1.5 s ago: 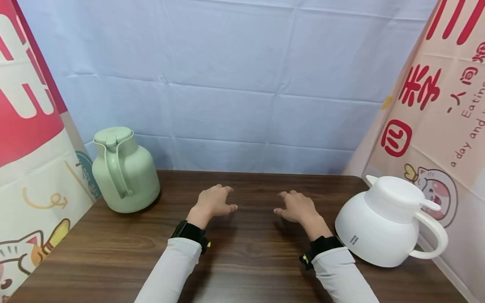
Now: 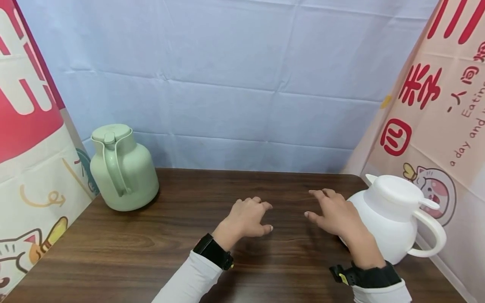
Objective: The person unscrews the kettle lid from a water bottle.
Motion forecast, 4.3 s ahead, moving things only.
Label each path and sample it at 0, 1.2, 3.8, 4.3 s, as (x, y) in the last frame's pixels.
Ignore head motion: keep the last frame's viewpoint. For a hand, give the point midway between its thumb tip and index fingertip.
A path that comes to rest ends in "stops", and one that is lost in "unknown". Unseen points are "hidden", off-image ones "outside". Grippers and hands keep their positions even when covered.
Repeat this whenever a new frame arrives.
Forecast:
white thermos kettle: (385, 222) (385, 222) hidden (345, 214)
white kettle lid with lever: (399, 189) (399, 189) hidden (359, 182)
left hand: (277, 217) (296, 221) (281, 217) (275, 215)
right hand: (314, 202) (377, 193) unknown

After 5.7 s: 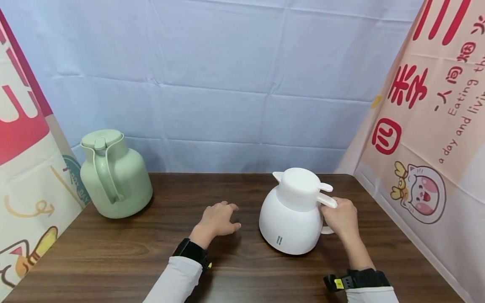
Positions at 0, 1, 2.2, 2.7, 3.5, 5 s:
white thermos kettle: (293, 214) (276, 212) (248, 214) stops
white kettle lid with lever: (302, 180) (284, 178) (252, 180) stops
left hand: (245, 216) (225, 214) (201, 218) (203, 219) (212, 216) (250, 186)
right hand: (331, 209) (314, 206) (284, 207) stops

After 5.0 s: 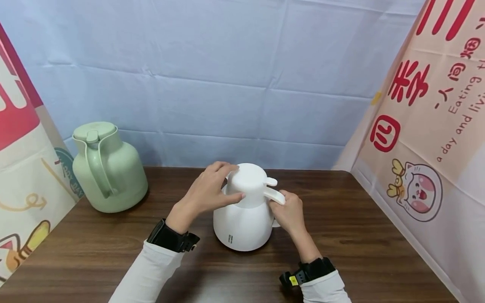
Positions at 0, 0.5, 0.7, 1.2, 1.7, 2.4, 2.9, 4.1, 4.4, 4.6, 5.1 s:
left hand: (246, 182) (260, 177) (264, 176) (273, 179) (273, 179) (273, 179) (272, 179) (273, 178) stops

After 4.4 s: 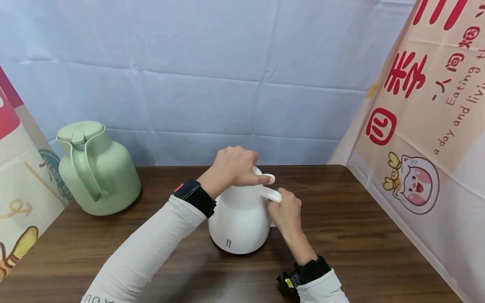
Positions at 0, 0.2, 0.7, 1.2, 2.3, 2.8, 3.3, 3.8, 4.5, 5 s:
left hand: (267, 175) (267, 174) (266, 173) (264, 171) (259, 162) (253, 162) (250, 162) (252, 158) (244, 159) (236, 162)

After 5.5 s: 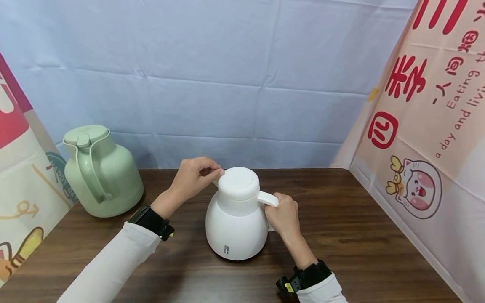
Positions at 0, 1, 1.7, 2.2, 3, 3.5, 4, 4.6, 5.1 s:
left hand: (228, 172) (223, 187) (237, 199) (254, 202) (270, 194) (272, 184) (271, 176) stops

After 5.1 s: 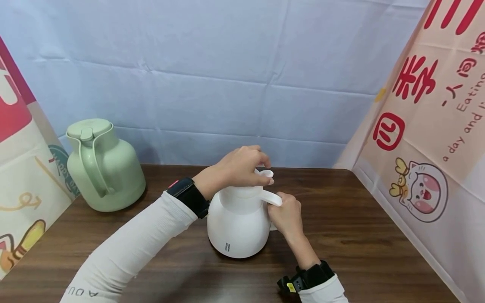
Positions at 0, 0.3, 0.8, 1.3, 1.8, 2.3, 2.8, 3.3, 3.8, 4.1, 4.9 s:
white kettle lid with lever: (244, 178) (245, 177) (245, 179) (245, 179) (247, 178) (249, 172) (243, 171) (229, 178) (217, 184) (210, 189) (188, 208)
left hand: (276, 176) (270, 179) (261, 183) (261, 184) (262, 183) (263, 176) (255, 176) (242, 182) (229, 187) (223, 193) (203, 211)

